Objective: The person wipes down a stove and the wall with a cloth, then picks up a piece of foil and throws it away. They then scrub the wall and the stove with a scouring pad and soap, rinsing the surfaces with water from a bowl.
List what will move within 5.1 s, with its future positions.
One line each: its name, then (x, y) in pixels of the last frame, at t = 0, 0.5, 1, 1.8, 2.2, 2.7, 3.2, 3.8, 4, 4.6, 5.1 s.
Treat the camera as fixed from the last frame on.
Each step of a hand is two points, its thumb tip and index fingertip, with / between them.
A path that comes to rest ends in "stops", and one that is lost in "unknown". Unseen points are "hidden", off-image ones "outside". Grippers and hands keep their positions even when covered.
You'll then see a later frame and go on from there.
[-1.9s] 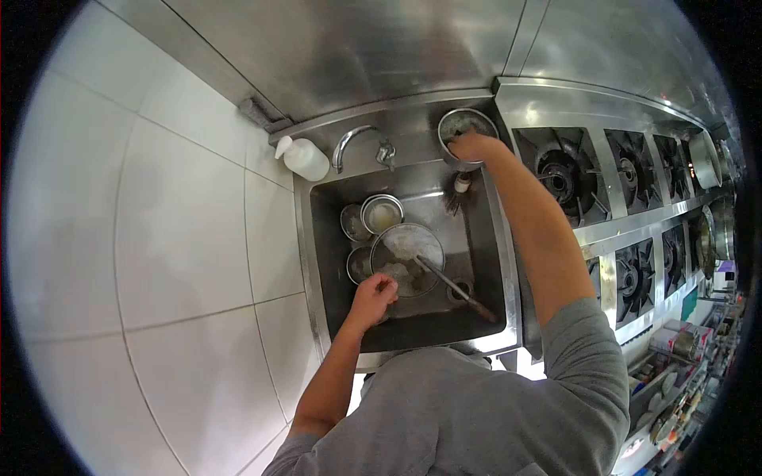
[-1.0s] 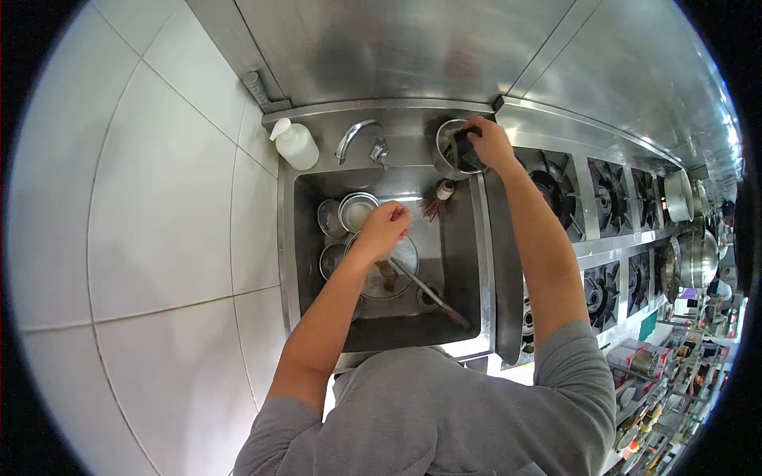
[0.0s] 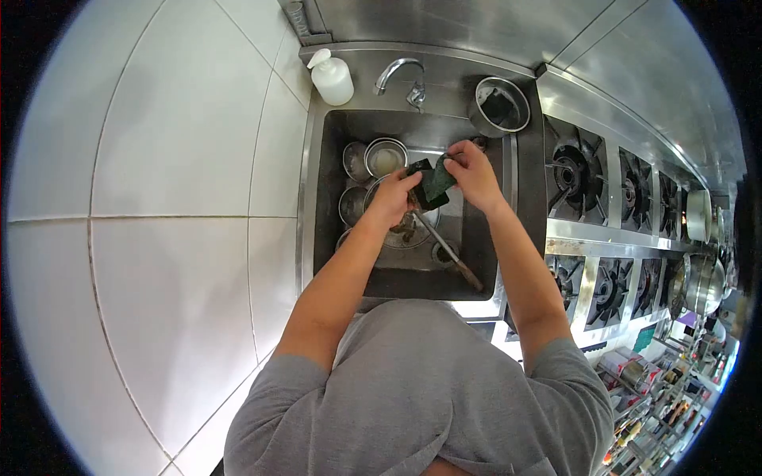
dark green scouring pad: (432, 183) (419, 180) (425, 190) (419, 204) (420, 200) (415, 179) (455, 203) (492, 209) (516, 176) (507, 102) (491, 104)
left hand: (418, 172)/(420, 169) (400, 170)/(404, 166) (408, 190)/(411, 164) (413, 193)/(408, 186) (415, 185)/(410, 183) (386, 174)/(388, 166) (459, 201)/(454, 185) (505, 101)/(499, 98) (507, 89)/(494, 90) (457, 112)/(459, 120) (328, 211)/(321, 198)
right hand: (448, 164)/(448, 154) (447, 172)/(451, 167) (441, 176)/(443, 171) (431, 188)/(427, 180) (433, 196)/(426, 184) (435, 185)/(436, 180) (465, 198)/(452, 199) (507, 208)/(490, 205) (525, 179)/(517, 169) (506, 110)/(509, 99) (487, 106)/(492, 97)

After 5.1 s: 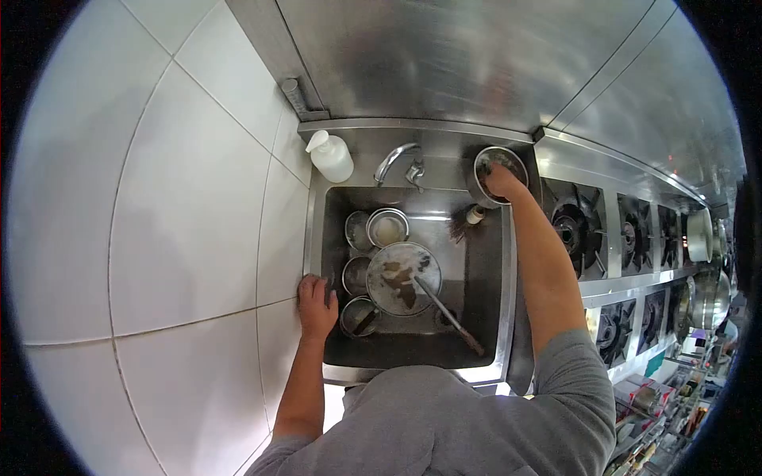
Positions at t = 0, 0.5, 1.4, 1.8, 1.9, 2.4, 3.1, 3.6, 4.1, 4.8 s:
dark green scouring pad: (489, 174) (472, 100) (329, 99) (513, 79) (436, 67) (564, 70) (573, 24) outside hidden hidden
left hand: (332, 293)/(325, 280) (335, 305)/(325, 296) (338, 308)/(328, 302) stops
right hand: (485, 176)/(491, 165) (468, 103)/(471, 103) (371, 69)/(358, 74) (482, 77)/(501, 62) (393, 55)/(423, 41) (540, 56)/(574, 63) (537, 23)/(582, 7) outside unknown

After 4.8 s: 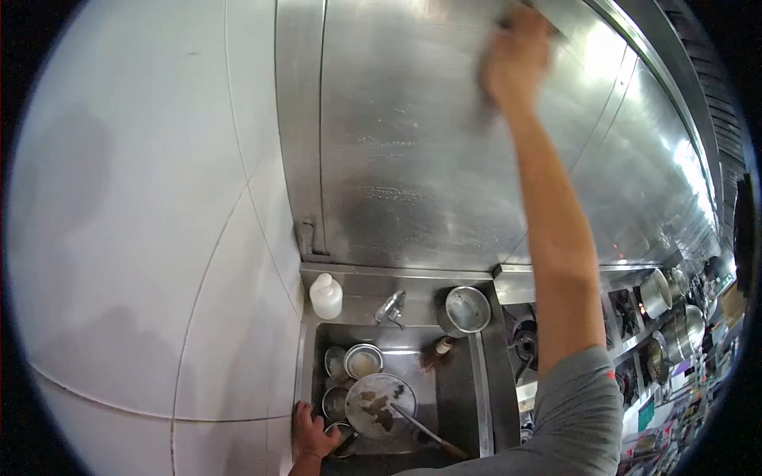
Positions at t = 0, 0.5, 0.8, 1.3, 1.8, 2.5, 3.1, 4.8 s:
dark green scouring pad: (524, 21) (613, 51) outside (302, 166) hidden hidden (563, 17) (338, 227)
right hand: (498, 37)/(514, 17) (597, 43)/(603, 33) outside (315, 192)/(289, 173) unknown

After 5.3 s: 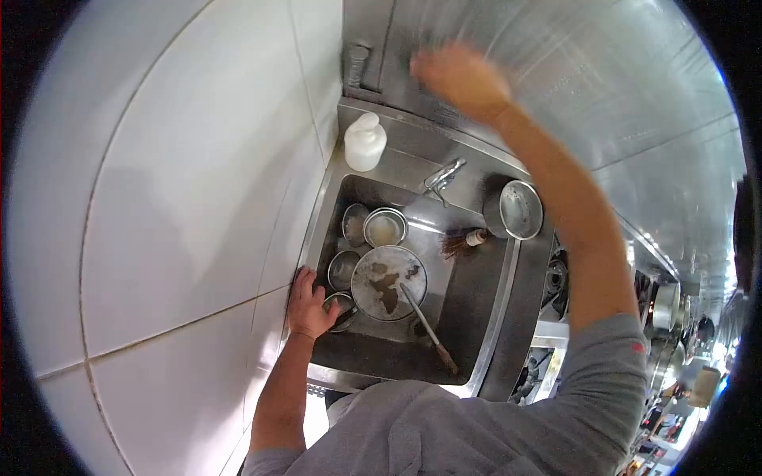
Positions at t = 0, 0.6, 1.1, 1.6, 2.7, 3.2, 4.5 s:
dark green scouring pad: (424, 64) (509, 157) (533, 168) (529, 182) (471, 186) (517, 207) (420, 230)
steel bowl of soapy water: (516, 211) (520, 212) (493, 235) (421, 269) (405, 264) (435, 254) (509, 207)
left hand: (333, 301)/(322, 293) (501, 234)/(490, 229) (473, 238)/(471, 249) (400, 273)/(404, 278) (383, 273)/(388, 272) (412, 264)/(417, 266) (379, 165)/(340, 136)
right hand: (450, 70)/(438, 55) (520, 175)/(512, 160) (529, 181)/(526, 167) (530, 157)/(519, 155) (475, 200)/(479, 186) (506, 220)/(510, 205) (441, 213)/(436, 212)

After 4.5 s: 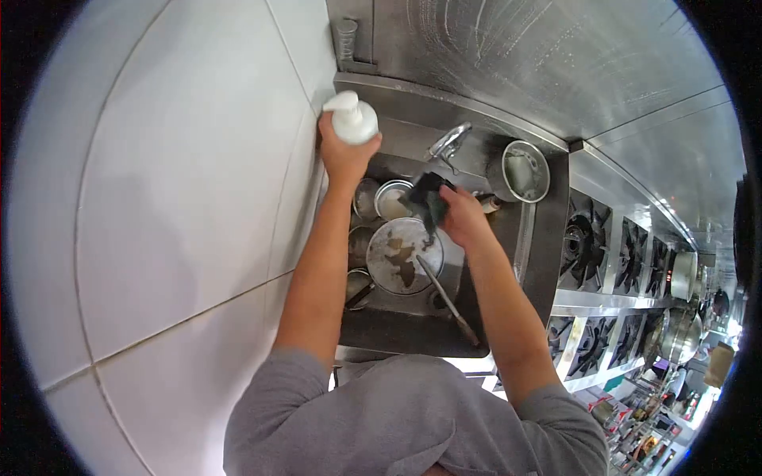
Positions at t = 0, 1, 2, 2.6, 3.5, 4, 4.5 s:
dark green scouring pad: (429, 200) (426, 97) (381, 90) (409, 190) (418, 180) (361, 265) (314, 335)
white soap pump bottle: (352, 120) (333, 316) (340, 291) (354, 182) (403, 116) (372, 112) hidden
left hand: (379, 136)/(337, 112) (362, 332)/(319, 290) (366, 305)/(326, 268) (385, 196)/(336, 173) (416, 136)/(389, 97) (390, 126)/(361, 97) (344, 282)/(325, 266)
right hand: (449, 181)/(444, 180) (411, 82)/(440, 104) (378, 101)/(372, 82) (414, 199)/(410, 178) (414, 182)/(422, 168) (316, 209)/(327, 178) (322, 358)/(312, 339)

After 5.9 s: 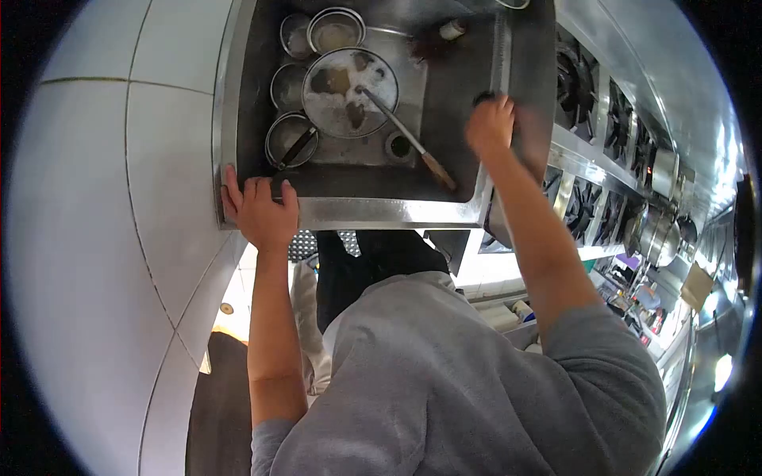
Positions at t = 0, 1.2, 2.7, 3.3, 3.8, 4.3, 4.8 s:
dark green scouring pad: (488, 105) (421, 156) (468, 188) outside outside (550, 104) (556, 168)
left hand: (283, 183)/(269, 181) (376, 148)/(369, 145) (482, 153)/(488, 169) outside outside (559, 108)/(547, 90) (555, 209)/(549, 178)
right hand: (480, 114)/(490, 107) (429, 159)/(419, 150) (481, 174)/(471, 173) (471, 297)/(473, 291) (343, 412)/(346, 410) (435, 376)/(434, 370) (440, 391)/(438, 389)

